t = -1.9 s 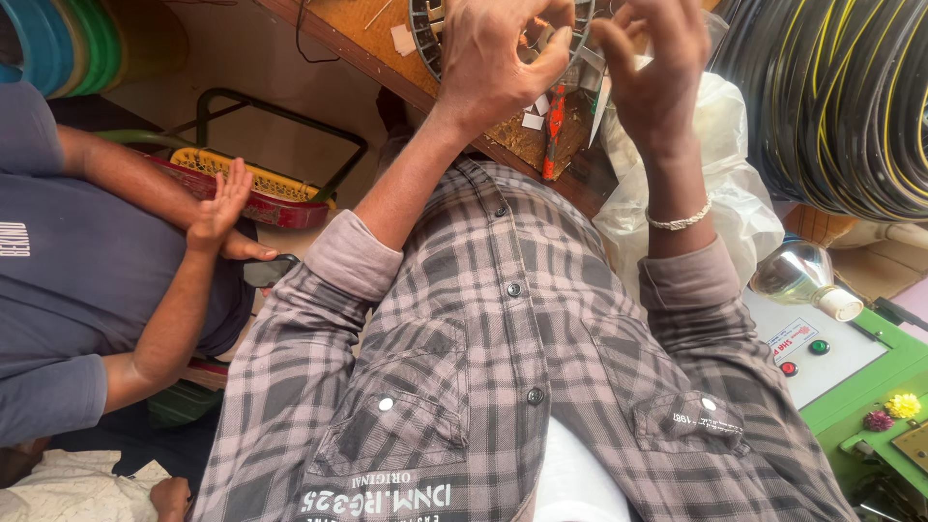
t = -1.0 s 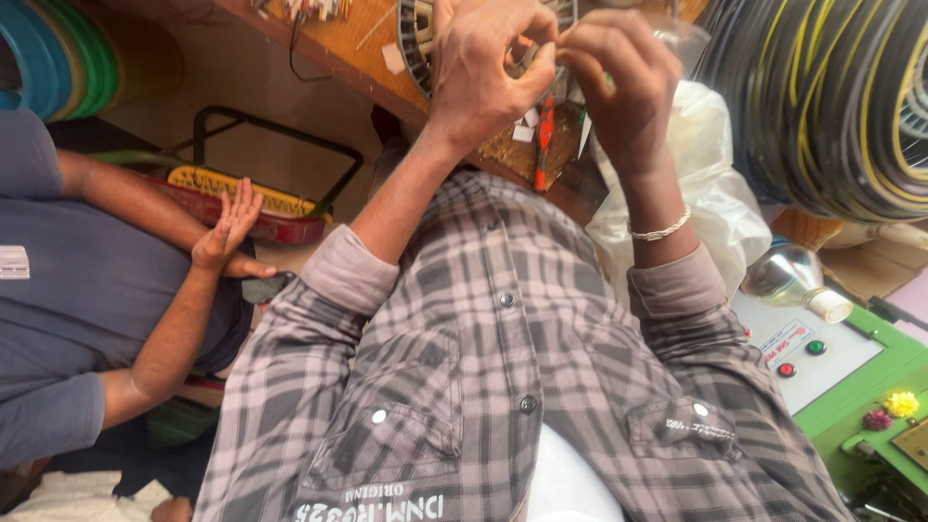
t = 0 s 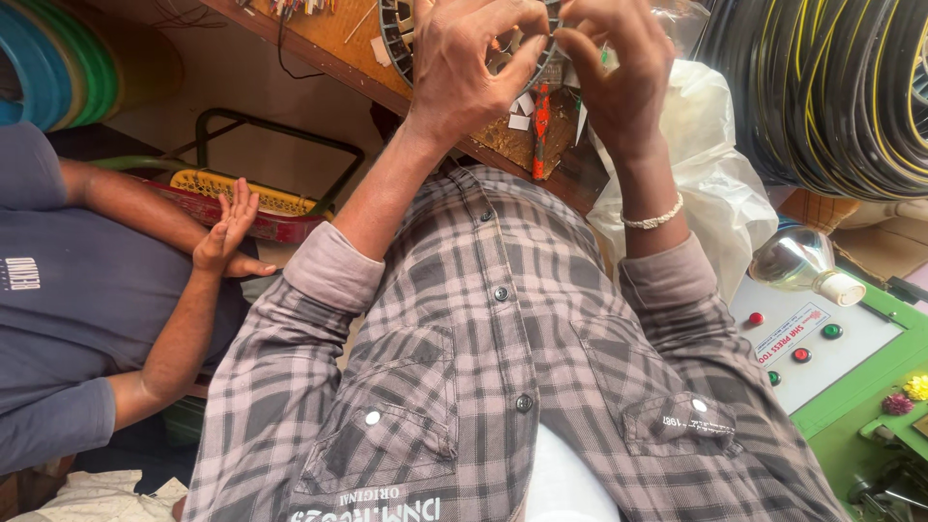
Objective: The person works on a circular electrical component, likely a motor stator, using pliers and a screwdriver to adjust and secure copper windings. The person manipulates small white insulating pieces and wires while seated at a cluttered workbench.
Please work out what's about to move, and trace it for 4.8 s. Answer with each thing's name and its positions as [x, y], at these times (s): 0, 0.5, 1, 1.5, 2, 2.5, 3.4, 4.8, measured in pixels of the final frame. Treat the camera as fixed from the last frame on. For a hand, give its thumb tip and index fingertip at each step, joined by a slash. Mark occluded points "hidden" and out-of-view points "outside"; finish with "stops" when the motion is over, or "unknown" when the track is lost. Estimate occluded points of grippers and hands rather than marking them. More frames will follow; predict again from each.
left hand: [545, 39]/[537, 37] [533, 43]/[532, 34] [538, 46]/[529, 42] [539, 48]/[532, 42] [542, 52]/[529, 47] [539, 50]/[530, 45] [537, 52]/[533, 43] [545, 62]/[539, 58]
right hand: [555, 26]/[574, 17] [558, 26]/[540, 58] [546, 44]/[555, 35] [556, 43]/[564, 33] [569, 18]/[551, 67] [549, 51]/[563, 49] [558, 38]/[566, 38] [568, 40]/[583, 30]

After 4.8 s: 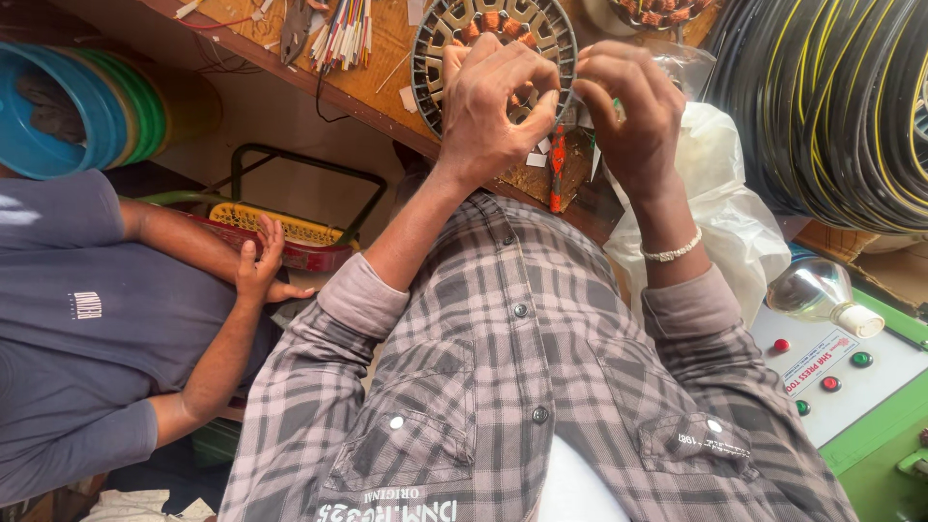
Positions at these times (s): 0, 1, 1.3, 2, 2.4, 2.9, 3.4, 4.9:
right hand: [574, 77]/[587, 68] [559, 89]/[572, 83] [564, 86]/[570, 88] [559, 92]/[560, 89] [563, 72]/[561, 107] [558, 88]/[566, 80] [580, 83]/[574, 74] [572, 86]/[578, 65]

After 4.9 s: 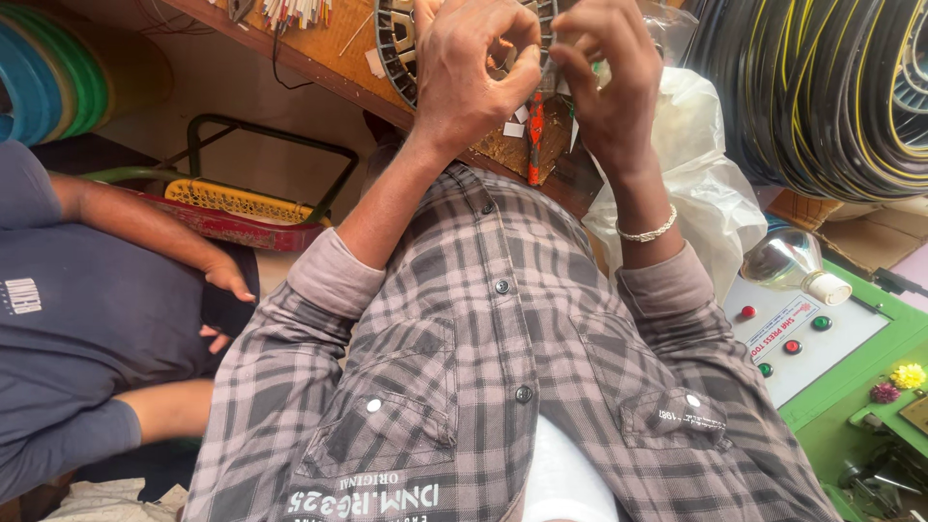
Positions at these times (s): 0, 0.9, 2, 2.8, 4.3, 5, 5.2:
round motor stator with copper windings and shaft: [464, 26] [458, 43] [458, 22] [467, 32] [482, 29] [515, 20] [515, 20]
steel scissors: [576, 128] [576, 128] [588, 113] [586, 76] [579, 79] [607, 98] [604, 103]
left hand: [532, 51]/[522, 51] [540, 44]/[511, 44] [560, 46]/[552, 38] [560, 36]/[555, 30] [564, 41]/[559, 34] [528, 116]/outside [535, 107]/outside
right hand: [559, 49]/[566, 25] [617, 81]/[623, 63] [578, 142]/[576, 88] [569, 139]/[581, 60] [571, 138]/[590, 69] [631, 65]/[627, 38] [617, 81]/[608, 58]

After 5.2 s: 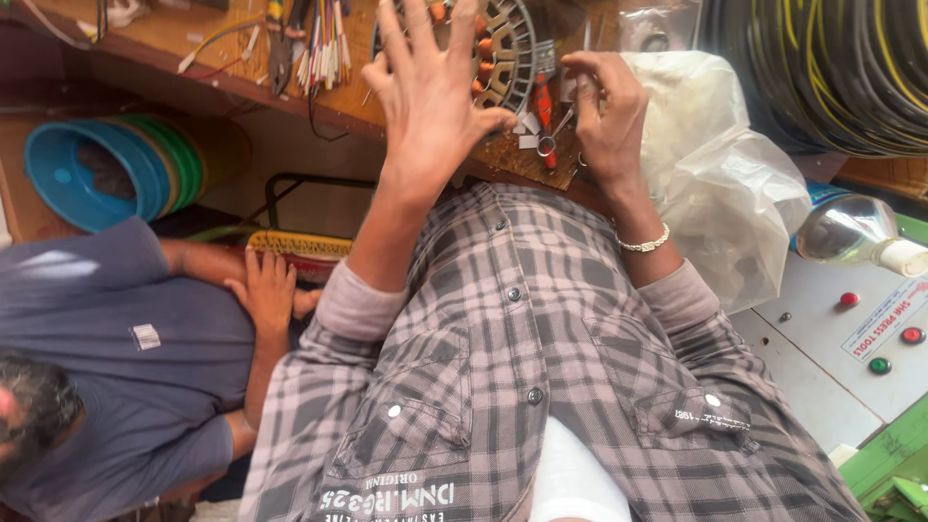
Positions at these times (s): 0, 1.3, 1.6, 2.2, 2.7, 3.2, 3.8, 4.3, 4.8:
round motor stator with copper windings and shaft: [458, 43] [440, 128] [492, 113] [445, 118] [405, 118] stops
steel scissors: [574, 101] [537, 131] stops
small white insulating paper piece: hidden hidden hidden hidden hidden hidden [352, 168] [359, 206] [368, 252]
left hand: [514, 119]/outside [383, 197]/[468, 64] [426, 147]/[519, 95] [275, 189]/[291, 180] [377, 182]/[346, 149] [370, 182]/[357, 162] [348, 177]/[349, 168] [359, 201]/[363, 200] [368, 253]/[365, 249]
right hand: [587, 78]/[572, 59] [521, 126]/[514, 81] [525, 117]/[530, 88] [448, 102]/[459, 84] [531, 90]/[521, 78] [576, 140]/[568, 130] [568, 142]/[560, 137] [501, 199]/[502, 189] [471, 277]/[458, 272]

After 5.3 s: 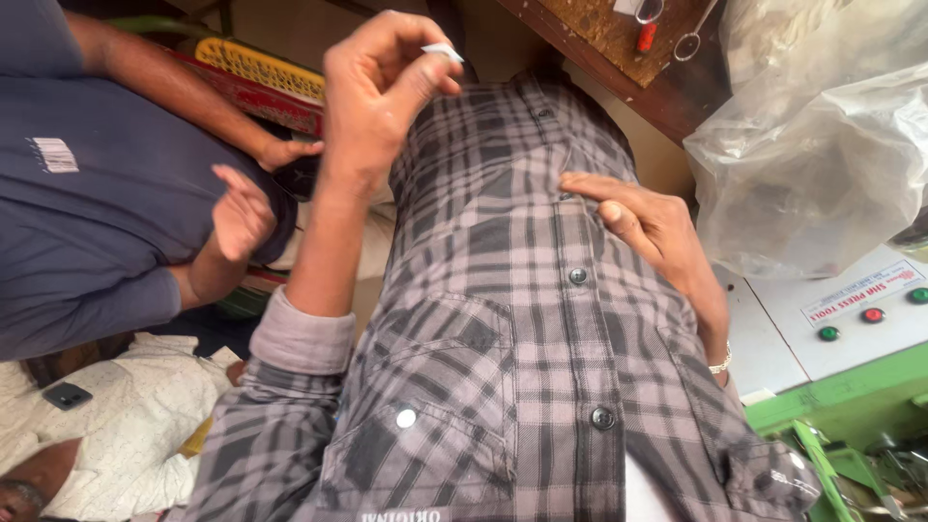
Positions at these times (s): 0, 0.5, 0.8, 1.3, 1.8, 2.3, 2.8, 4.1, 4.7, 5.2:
small white insulating paper piece: [442, 52] [591, 125] [596, 134] [583, 133] [625, 126] [697, 78] outside outside hidden hidden
left hand: [442, 58]/[445, 50] [582, 127]/[586, 125] [584, 135]/[591, 124] [581, 122]/[572, 123] [623, 125]/[607, 120] outside outside outside outside outside
right hand: [602, 207]/[574, 188] [602, 130]/[613, 109] [608, 138]/[619, 137] [602, 142]/[612, 124] [648, 110]/[629, 111] [710, 70]/[695, 66] outside outside outside outside

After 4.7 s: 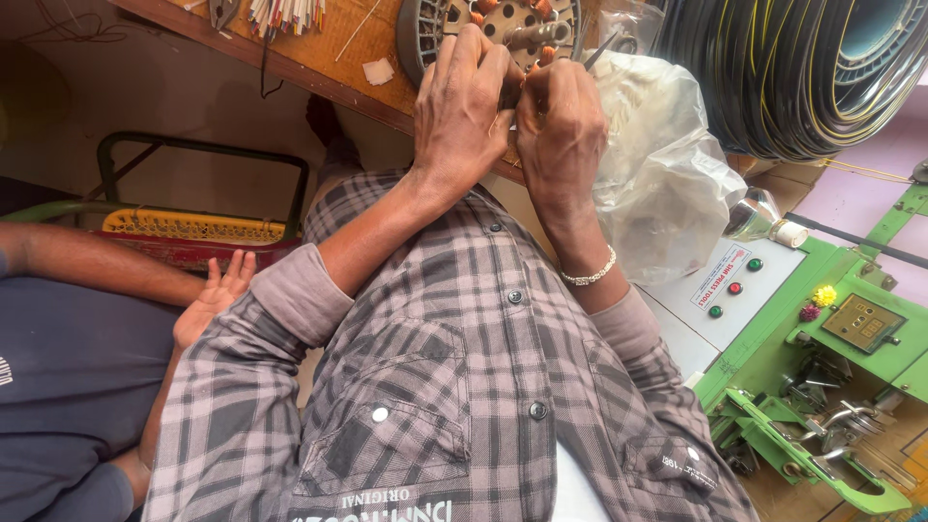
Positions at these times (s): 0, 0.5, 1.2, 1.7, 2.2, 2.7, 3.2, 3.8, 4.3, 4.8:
round motor stator with copper windings and shaft: [510, 32] [513, 31] [503, 25] [502, 12] [514, 25] [524, 39] [557, 43] [482, 11] stops
steel scissors: [594, 57] [594, 57] [594, 57] [594, 57] [594, 57] [594, 57] [594, 57] [594, 57] [594, 57] [579, 95]
left hand: [507, 108]/[507, 77] [514, 99]/[510, 77] [499, 91]/[505, 62] [511, 109]/[505, 69] [511, 114]/[510, 71] [514, 122]/[519, 78] [474, 134]/[478, 108] [412, 73]/[422, 74] [359, 61]/[385, 44] [364, 13]/[380, 8]
right hand: [528, 84]/[536, 85] [534, 87]/[538, 90] [532, 80]/[529, 83] [541, 67]/[532, 48] [544, 71]/[535, 34] [541, 74]/[576, 36] [560, 49]/[575, 35] [684, 47]/[671, 41] [673, 102]/[669, 84] [578, 108]/[563, 40]

